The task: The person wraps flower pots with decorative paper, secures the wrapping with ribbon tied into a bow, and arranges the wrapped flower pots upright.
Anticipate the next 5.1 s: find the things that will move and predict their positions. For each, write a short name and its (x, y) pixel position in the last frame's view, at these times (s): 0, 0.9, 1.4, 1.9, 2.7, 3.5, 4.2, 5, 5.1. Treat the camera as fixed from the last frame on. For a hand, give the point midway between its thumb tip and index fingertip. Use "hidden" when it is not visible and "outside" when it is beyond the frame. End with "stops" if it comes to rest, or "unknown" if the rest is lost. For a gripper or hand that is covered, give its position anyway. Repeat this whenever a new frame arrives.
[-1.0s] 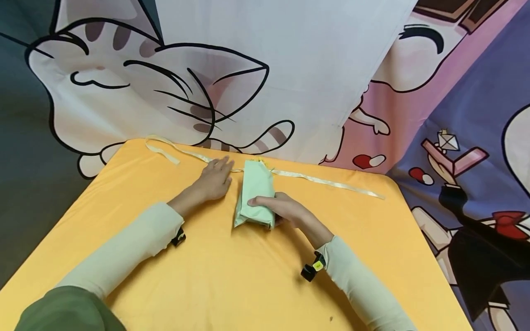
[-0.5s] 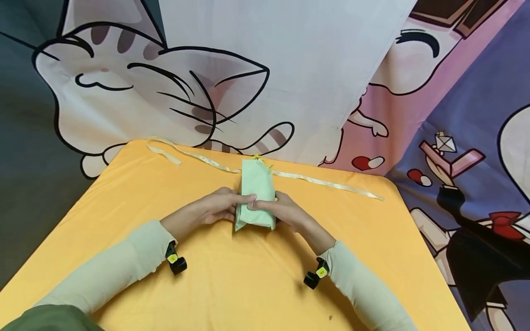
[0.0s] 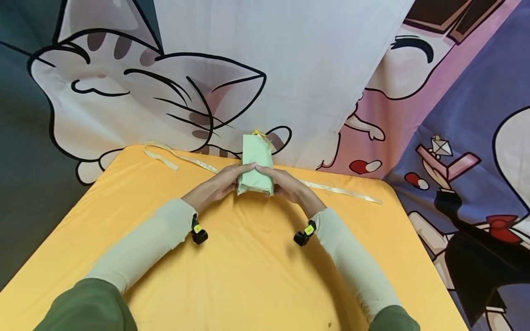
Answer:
flower pot wrapped in mint green paper: (257, 164) (256, 189) (254, 188) (252, 189) (251, 189) (247, 193) (249, 189) stops
cream satin ribbon: (310, 185) (310, 185) (310, 185) (310, 185) (230, 191) (291, 194) (260, 186) (272, 200) (267, 175)
left hand: (253, 169) (254, 195) (247, 192) (205, 166) (200, 140) (292, 191) (242, 201) (246, 197) (246, 197)
right hand: (256, 174) (256, 200) (255, 198) (248, 205) (253, 205) (242, 196) (242, 203) (278, 201) (287, 187)

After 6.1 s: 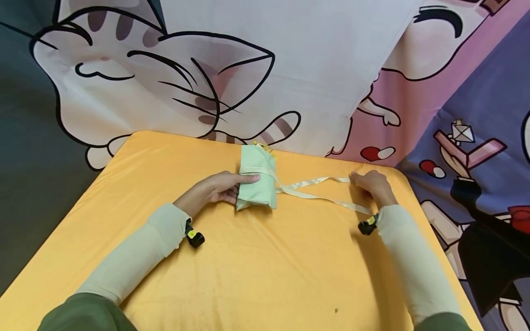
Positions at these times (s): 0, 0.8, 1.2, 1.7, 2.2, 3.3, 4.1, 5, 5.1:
cream satin ribbon: (276, 183) (247, 157) (265, 168) (265, 168) hidden (257, 172) (259, 172) (254, 169) (254, 170)
right hand: (360, 184) (240, 150) (271, 198) (252, 191) (248, 192) (250, 192) (276, 181) (267, 167) (265, 166)

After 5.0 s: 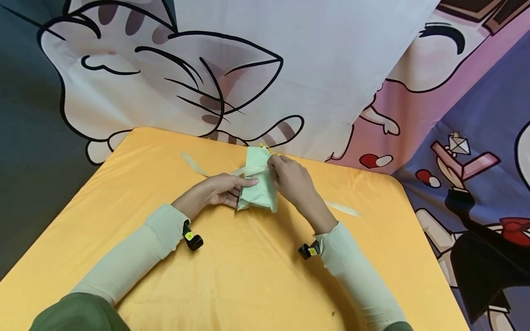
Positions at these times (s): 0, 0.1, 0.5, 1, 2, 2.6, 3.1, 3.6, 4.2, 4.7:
left hand: (253, 188) (252, 188) (252, 188) (251, 188) (250, 188) (251, 187) (251, 188) (241, 184) (232, 186) (221, 182)
right hand: (271, 169) (268, 168) (269, 172) (267, 168) (273, 171) (313, 177) (292, 172) (275, 176) (283, 189) (289, 194)

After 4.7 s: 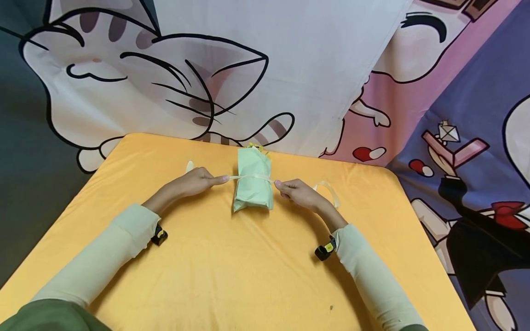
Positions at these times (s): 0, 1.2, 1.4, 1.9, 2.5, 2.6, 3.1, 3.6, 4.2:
cream satin ribbon: (253, 177) (253, 175) (252, 175) (259, 170) (257, 171) (258, 172) (261, 172) (257, 167) (256, 171)
left hand: (213, 184) (234, 175) (240, 168) (257, 169) (249, 167) (250, 168) stops
right hand: (282, 192) (259, 175) (258, 175) (260, 176) (266, 172) (290, 176) (313, 175) (248, 146) (254, 171)

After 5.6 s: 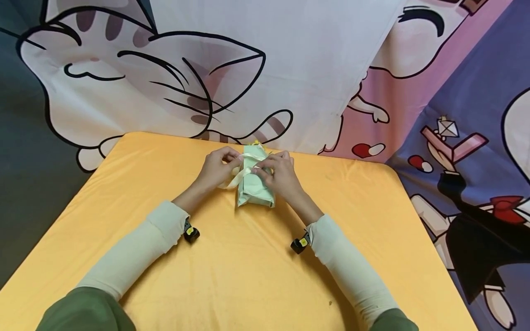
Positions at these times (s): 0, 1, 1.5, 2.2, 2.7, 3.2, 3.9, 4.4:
cream satin ribbon: (248, 168) (246, 168) (247, 172) (259, 179) (262, 179) (262, 174) stops
left hand: (240, 158) (222, 173) (279, 217) (254, 169) stops
right hand: (251, 171) (251, 171) (252, 170) (253, 169) (255, 168) (273, 191) (318, 209) (290, 168)

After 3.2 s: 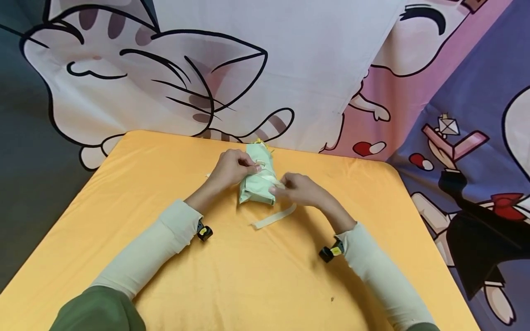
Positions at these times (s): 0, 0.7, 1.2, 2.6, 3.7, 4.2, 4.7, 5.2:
cream satin ribbon: (264, 172) (263, 172) (264, 171) (257, 166) (259, 168) (258, 164) stops
right hand: (275, 189) (319, 207) (292, 166) (261, 162) (264, 170) (260, 161) (256, 165) (256, 164)

